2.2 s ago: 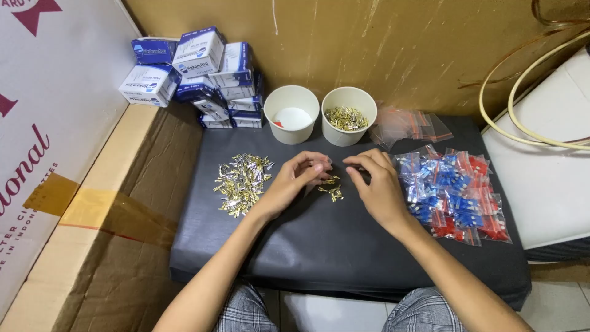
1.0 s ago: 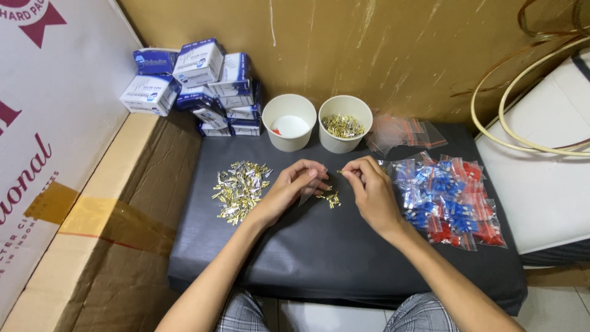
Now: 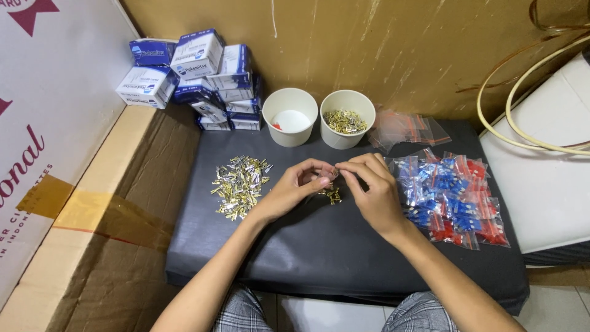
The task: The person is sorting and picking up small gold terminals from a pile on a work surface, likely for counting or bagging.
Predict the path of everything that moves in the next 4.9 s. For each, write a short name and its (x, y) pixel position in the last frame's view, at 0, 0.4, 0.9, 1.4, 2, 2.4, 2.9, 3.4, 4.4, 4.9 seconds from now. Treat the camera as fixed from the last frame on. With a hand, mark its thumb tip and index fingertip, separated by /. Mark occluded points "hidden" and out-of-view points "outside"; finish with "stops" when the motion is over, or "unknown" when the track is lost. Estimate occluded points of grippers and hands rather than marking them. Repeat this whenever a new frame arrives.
small clear zip bag: (323, 177) (322, 176) (316, 176) (316, 178) (311, 178) (310, 179) (311, 178) (325, 179) (311, 172) (312, 175)
small gold terminal: hidden hidden hidden (328, 183) (327, 182) (329, 182) (330, 182) (337, 176) hidden hidden
left hand: (331, 181)/(335, 169) (327, 178)/(333, 168) (320, 167)/(327, 162) (322, 167)/(328, 162) (312, 160)/(324, 156) (313, 160)/(325, 157) (313, 162)/(324, 158) (333, 187)/(332, 167) (313, 158)/(323, 155) (316, 161)/(326, 157)
right hand: (344, 168)/(337, 166) (348, 165)/(340, 164) (337, 184)/(332, 180) (336, 187)/(333, 183) (334, 184)/(332, 182) (336, 186)/(334, 184) (336, 185)/(334, 178) (348, 173)/(342, 172) (331, 189)/(330, 186) (339, 177)/(340, 175)

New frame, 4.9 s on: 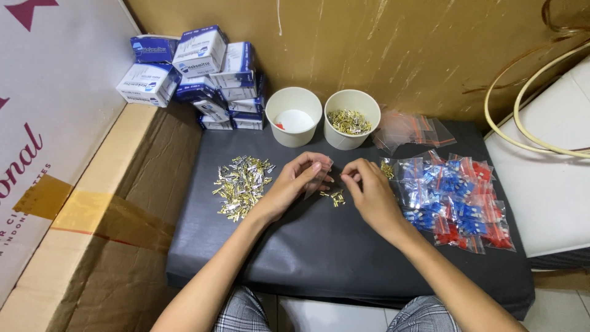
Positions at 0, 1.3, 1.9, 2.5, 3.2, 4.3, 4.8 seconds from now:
small clear zip bag: (316, 176) (313, 172) (330, 183) (321, 184) (317, 182) (321, 179) (319, 176)
small gold terminal: hidden (329, 185) (346, 172) hidden hidden hidden hidden
left hand: (321, 162)/(330, 158) (313, 160)/(324, 154) (337, 189)/(341, 175) (326, 175)/(335, 166) (322, 172)/(331, 166) (327, 168)/(333, 160) (323, 163)/(332, 156)
right hand: (343, 178)/(345, 176) (336, 189)/(335, 188) (354, 170)/(353, 171) (350, 179)/(344, 174) (348, 186)/(349, 185) (348, 185)/(343, 175) (339, 194)/(338, 191)

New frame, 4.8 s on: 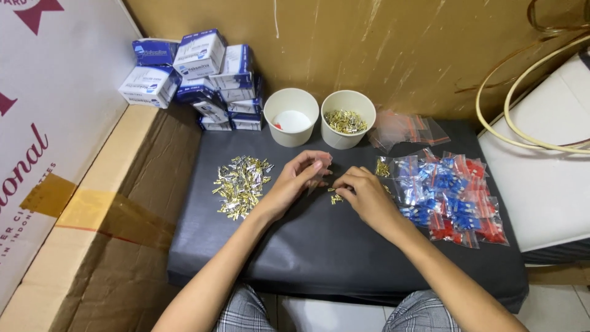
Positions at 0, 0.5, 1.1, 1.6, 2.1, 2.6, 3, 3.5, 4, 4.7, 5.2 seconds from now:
small clear zip bag: (316, 173) (319, 178) (331, 180) (331, 179) (330, 180) (316, 176) (318, 178) (327, 180) (317, 180) (318, 184) (331, 186)
small gold terminal: (332, 190) (337, 174) (343, 169) (342, 173) (341, 172) hidden hidden hidden hidden hidden hidden
left hand: (320, 160)/(329, 155) (325, 167)/(331, 159) (340, 186)/(341, 171) (338, 185)/(340, 169) (336, 186)/(339, 170) (320, 165)/(330, 158) (322, 165)/(332, 159) (332, 183)/(338, 166) (322, 167)/(332, 159) (324, 172)/(334, 165) (338, 183)/(344, 172)
right hand: (337, 191)/(335, 188) (343, 173)/(343, 172) (350, 168)/(347, 166) (348, 173)/(348, 171) (348, 171)/(343, 170) (344, 199)/(340, 192) (341, 201)/(340, 196) (352, 167)/(351, 164) (345, 191)/(341, 184) (353, 171)/(352, 168) (351, 172)/(351, 172)

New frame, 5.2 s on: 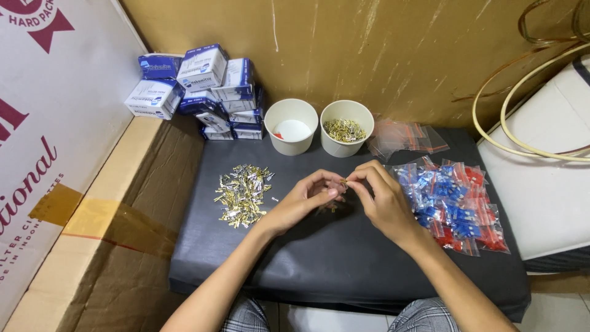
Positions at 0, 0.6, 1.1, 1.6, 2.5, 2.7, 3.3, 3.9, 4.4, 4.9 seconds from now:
small clear zip bag: (330, 194) (331, 193) (332, 195) (327, 194) (316, 176) (318, 178) (328, 193) (332, 194) stops
small gold terminal: hidden hidden hidden hidden hidden (352, 170) (345, 183) (348, 179) (350, 175) (346, 185)
left hand: (337, 191)/(343, 180) (337, 193)/(344, 182) (338, 194)/(345, 184) (332, 185)/(343, 177) (301, 160)/(331, 162) (310, 167)/(331, 164) (330, 187)/(344, 183) (334, 187)/(349, 183) stops
right hand: (350, 180)/(350, 180) (348, 180)/(350, 180) (349, 185)/(349, 185) (350, 180)/(346, 177) (343, 189)/(340, 183) (357, 170)/(355, 168) (351, 178)/(351, 179) (355, 183)/(355, 180) (358, 180)/(357, 174) (351, 183)/(350, 181)

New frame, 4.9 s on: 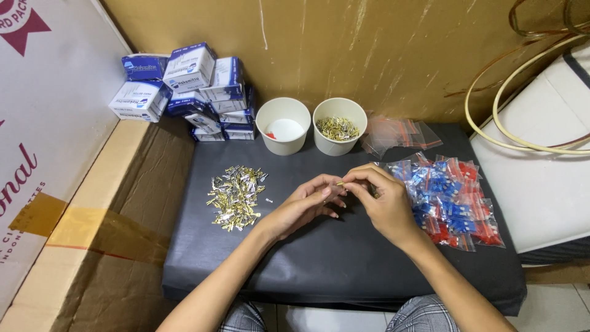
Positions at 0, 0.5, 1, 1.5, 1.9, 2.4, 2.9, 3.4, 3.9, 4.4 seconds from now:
small clear zip bag: (328, 195) (326, 194) (312, 189) (319, 188) (326, 188) (331, 193) (334, 193) (326, 193) (328, 194) (349, 193)
left hand: (329, 188)/(345, 184) (328, 187)/(345, 183) (300, 168)/(332, 177) (313, 167)/(335, 175) (329, 187)/(328, 183) (325, 186)/(333, 177) (325, 181)/(326, 184) (327, 184)/(326, 187) (328, 187)/(327, 189) (339, 190)/(337, 183)
right hand: (345, 182)/(344, 181) (342, 185)/(337, 181) (347, 178)/(343, 165) (323, 201)/(322, 194) (329, 193)/(331, 182) (339, 184)/(338, 178) (339, 182)/(334, 183) (338, 183)/(334, 185) (332, 187)/(332, 187) (364, 185)/(365, 180)

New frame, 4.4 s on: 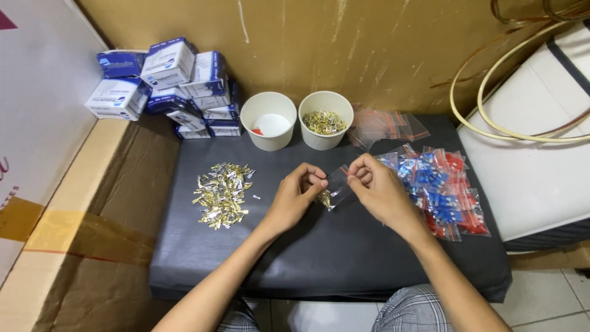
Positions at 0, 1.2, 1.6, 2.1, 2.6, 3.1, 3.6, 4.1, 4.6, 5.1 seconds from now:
small clear zip bag: (335, 188) (383, 212) (385, 208) (385, 205) (378, 206) (372, 207) stops
left hand: (326, 185)/(324, 178) (367, 223)/(363, 213) (375, 230)/(377, 218) (369, 227)/(369, 215) (280, 178)/(276, 172) (227, 194)/(226, 191) (227, 194)/(226, 190) (224, 187)/(222, 187) stops
right hand: (350, 179)/(351, 174) (390, 205)/(402, 225) (391, 191)/(404, 221) (394, 192)/(408, 208) (312, 188)/(322, 187) (253, 187)/(251, 185) (248, 186)/(252, 188) (238, 198)/(240, 196) (242, 195)/(242, 195) (235, 195)/(231, 190)

